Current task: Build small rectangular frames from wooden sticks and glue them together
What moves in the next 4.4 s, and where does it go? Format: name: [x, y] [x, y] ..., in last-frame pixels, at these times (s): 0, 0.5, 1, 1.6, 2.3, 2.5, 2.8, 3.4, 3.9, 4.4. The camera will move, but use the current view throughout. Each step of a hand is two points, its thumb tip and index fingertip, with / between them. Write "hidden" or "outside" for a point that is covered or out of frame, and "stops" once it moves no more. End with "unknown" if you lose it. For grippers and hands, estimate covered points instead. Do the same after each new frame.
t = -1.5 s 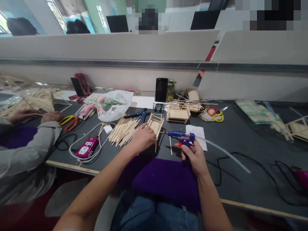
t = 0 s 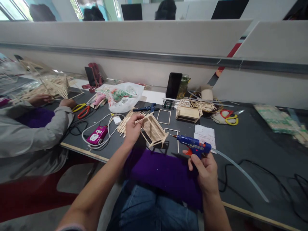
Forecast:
wooden stick model bench: [153, 131] [147, 143] stops
blue hot glue gun: [194, 144] [188, 151] [180, 148] [176, 147] stops
left hand: [142, 120]/[144, 118] [138, 143]/[134, 135] [146, 148]/[152, 147] stops
right hand: [192, 153]/[194, 149] [187, 160]/[187, 157] [182, 158]/[181, 152] [178, 156]/[178, 151] [179, 157]/[178, 150] [179, 156]/[180, 154] [178, 154]/[180, 155] [179, 156]/[182, 157] [179, 156]/[178, 151] [179, 155]/[181, 157]

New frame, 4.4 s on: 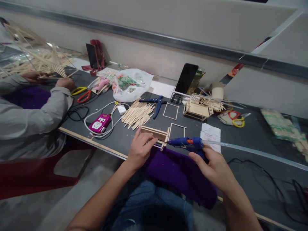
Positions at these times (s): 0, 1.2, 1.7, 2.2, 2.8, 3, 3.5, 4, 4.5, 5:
wooden stick model bench: [154, 137] [155, 136] [153, 136] [156, 135] [159, 133] [160, 129] [167, 127] [165, 127] [163, 129] [163, 118]
blue hot glue gun: [188, 142] [192, 146] [196, 143] [191, 133] [189, 129] [189, 132] [189, 134] [190, 134] [189, 133] [200, 151]
left hand: [151, 142]/[158, 141] [152, 142]/[159, 141] [146, 149]/[149, 147] unknown
right hand: [191, 152]/[191, 154] [194, 156]/[192, 150] [196, 154]/[193, 154] [182, 142]/[186, 137] [180, 136]/[184, 132] [181, 138]/[184, 135] [183, 139]/[184, 137] [183, 139]/[184, 137] [183, 139]/[184, 136] [195, 161]/[193, 157]

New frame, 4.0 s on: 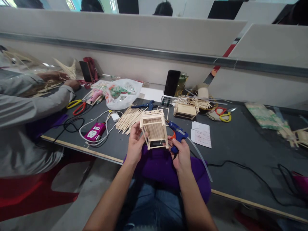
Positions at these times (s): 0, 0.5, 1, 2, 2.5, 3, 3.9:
wooden stick model bench: [154, 129] [153, 130] [152, 120] [154, 121] [153, 120] [154, 120] [151, 120]
blue hot glue gun: [178, 132] [176, 131] [186, 147] [175, 146] [176, 146] [177, 146] [180, 146]
left hand: [147, 132]/[143, 122] [151, 132]/[146, 121] [148, 121]/[142, 107] [150, 121]/[145, 107] [150, 119]/[145, 105] [149, 119]/[145, 105] [146, 117]/[140, 104]
right hand: [171, 138]/[174, 136] [171, 138]/[174, 136] [182, 156]/[181, 153] [175, 155]/[173, 145] [176, 156]/[174, 146] [177, 155]/[176, 147] [179, 156]/[177, 148]

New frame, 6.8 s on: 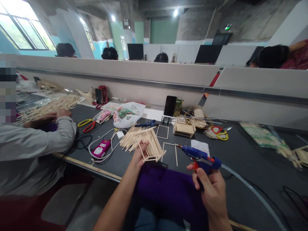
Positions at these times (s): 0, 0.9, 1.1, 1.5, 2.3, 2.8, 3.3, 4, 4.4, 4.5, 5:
wooden stick model bench: [151, 145] [153, 136] [154, 136] [154, 136] [148, 134] [149, 135] [148, 135] stops
blue hot glue gun: [201, 157] [197, 157] [195, 157] [191, 157] [181, 165] [179, 164] [178, 164] [179, 163] stops
left hand: [150, 141]/[151, 138] [150, 138]/[141, 129] [150, 138]/[141, 129] [152, 137]/[142, 129] [147, 136]/[136, 130] [147, 137]/[136, 130] [147, 136]/[136, 130] stops
right hand: [199, 167]/[197, 164] [193, 168]/[192, 165] [192, 167]/[191, 165] [187, 168]/[185, 164] [181, 176]/[179, 168] [178, 176]/[178, 167] [177, 175]/[176, 167] [179, 175]/[177, 167] [179, 176]/[178, 171] stops

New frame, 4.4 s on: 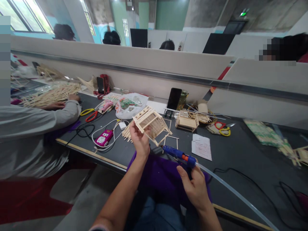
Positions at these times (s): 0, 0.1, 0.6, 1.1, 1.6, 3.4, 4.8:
wooden stick model bench: [152, 125] [152, 125] [150, 124] [149, 124] [149, 124] [157, 129] [145, 130]
blue hot glue gun: [181, 155] [181, 155] [182, 156] [182, 157] [182, 158] [208, 144] [230, 152]
left hand: [150, 127]/[139, 120] [150, 127]/[139, 120] [149, 126]/[138, 119] [148, 125]/[137, 118] [147, 124]/[137, 119] [154, 133]/[145, 123] [144, 128]/[139, 125]
right hand: [180, 167]/[179, 162] [180, 166]/[179, 161] [181, 167]/[180, 160] [181, 168]/[179, 163] [181, 169]/[179, 162] [202, 154]/[198, 152] [223, 155]/[220, 155]

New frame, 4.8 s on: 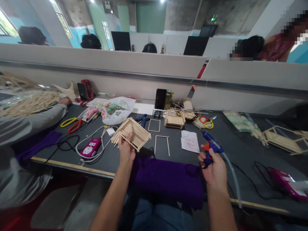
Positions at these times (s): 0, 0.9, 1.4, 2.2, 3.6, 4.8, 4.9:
wooden stick model bench: [134, 134] [142, 138] [139, 154] [146, 149] [122, 151] [105, 154] [105, 154]
blue hot glue gun: [212, 144] [194, 142] stops
left hand: [132, 133]/[128, 131] [141, 140]/[130, 129] [137, 144]/[135, 133] [137, 144]/[140, 136] [113, 141]/[116, 142] [159, 135]/[162, 135] [160, 135]/[162, 135]
right hand: [207, 147]/[205, 148] [176, 148]/[172, 145] [156, 145]/[149, 148] [156, 138]/[155, 142] [136, 148]/[133, 150] [168, 141]/[168, 143] [167, 141]/[167, 142]

